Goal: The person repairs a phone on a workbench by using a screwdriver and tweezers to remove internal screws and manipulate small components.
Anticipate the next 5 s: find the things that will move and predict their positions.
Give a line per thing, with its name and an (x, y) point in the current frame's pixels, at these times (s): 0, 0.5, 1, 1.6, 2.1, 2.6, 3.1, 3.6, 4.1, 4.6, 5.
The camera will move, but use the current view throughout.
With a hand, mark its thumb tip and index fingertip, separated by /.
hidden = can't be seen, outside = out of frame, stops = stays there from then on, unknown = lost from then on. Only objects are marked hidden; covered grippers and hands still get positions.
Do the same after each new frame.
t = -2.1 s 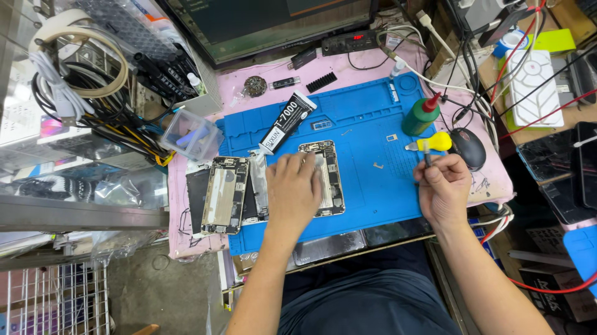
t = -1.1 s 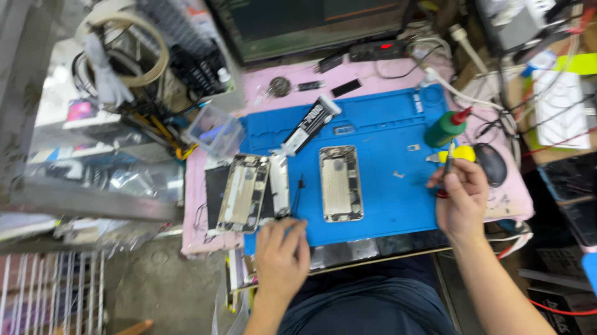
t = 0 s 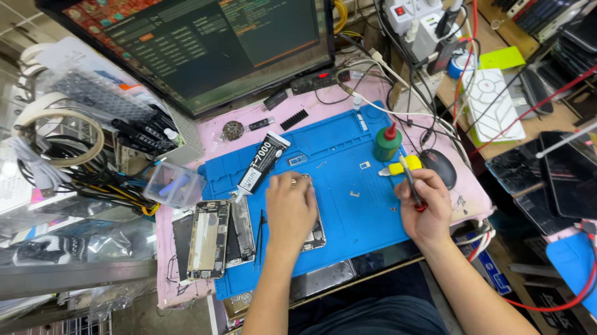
precision screwdriver with red cap: (410, 183) (386, 180) (383, 186) (389, 195) stops
left hand: (312, 191)/(311, 181) (318, 201)/(314, 186) (288, 227)/(283, 211) (302, 247)/(306, 225) (306, 250)/(307, 223) (310, 252)/(309, 231) (299, 262)/(291, 248) (302, 264)/(296, 254) (301, 264)/(295, 254) (302, 264)/(296, 254) (302, 237)/(299, 233)
right hand: (422, 182)/(414, 175) (396, 187)/(393, 178) (391, 193)/(391, 178) (386, 200)/(385, 184) (385, 202)/(383, 185) (384, 203)/(384, 187) (387, 201)/(386, 185) stops

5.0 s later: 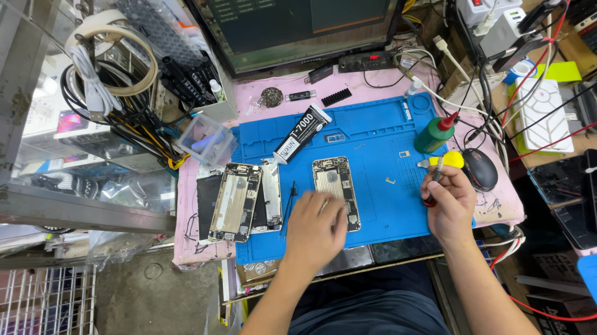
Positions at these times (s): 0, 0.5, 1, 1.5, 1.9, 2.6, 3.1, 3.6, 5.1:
precision screwdriver with red cap: (436, 179) (434, 175) (434, 176) (434, 177) (435, 179) (435, 178) (434, 179) (433, 180) (454, 182)
small thin metal bracket: (360, 146) (354, 149) (346, 152) hidden hidden hidden hidden hidden hidden
left hand: (344, 209)/(341, 204) (359, 145)/(353, 143) (338, 156)/(345, 163) (335, 163)/(342, 171) (328, 171)/(328, 172) (303, 199)/(304, 185) (307, 189)/(312, 184) (308, 187)/(311, 177) (295, 211)/(293, 197)
right hand: (431, 184)/(432, 168) (430, 184)/(431, 169) (429, 183)/(430, 167) (430, 184)/(431, 168) (431, 185)/(432, 169) (431, 185)/(432, 170) (430, 186)/(431, 170) (429, 186)/(430, 170) (459, 189)/(455, 181)

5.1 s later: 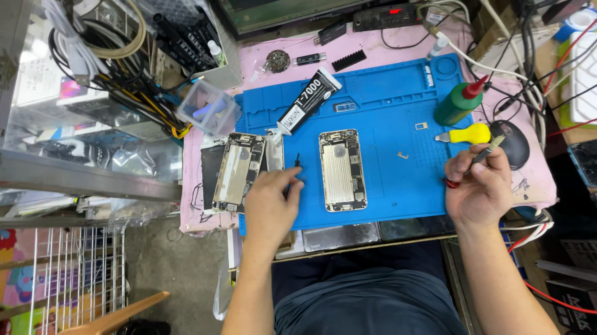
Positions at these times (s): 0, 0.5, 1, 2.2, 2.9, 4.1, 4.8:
precision screwdriver with red cap: (477, 160) (476, 159) (470, 159) (464, 161) (457, 166) (377, 215) (388, 224)
black tweezers: (297, 164) (288, 157) (288, 176) stops
left hand: (298, 184)/(297, 169) (301, 167)/(296, 162) (316, 185)/(313, 176) (345, 212)/(349, 201) (348, 214)/(348, 204) (318, 206)/(319, 197) (341, 193)/(323, 198)
right hand: (481, 169)/(477, 159) (478, 167)/(474, 158) (472, 170)/(468, 156) (467, 171)/(462, 158) (456, 173)/(454, 158) (367, 211)/(369, 231) (373, 222)/(374, 201)

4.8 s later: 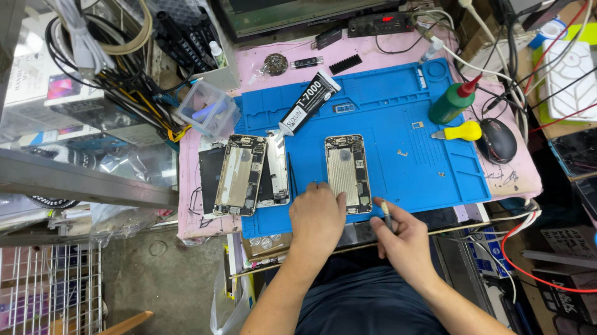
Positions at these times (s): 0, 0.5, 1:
precision screwdriver with red cap: (389, 221) (400, 213) (416, 222)
opened gold phone housing: (348, 174) (370, 185) (380, 210)
left hand: (343, 193)/(325, 200) (347, 210)/(341, 209) (325, 215)/(323, 202)
right hand: (374, 220)/(374, 201) (393, 216)/(386, 210) (405, 225)/(400, 218)

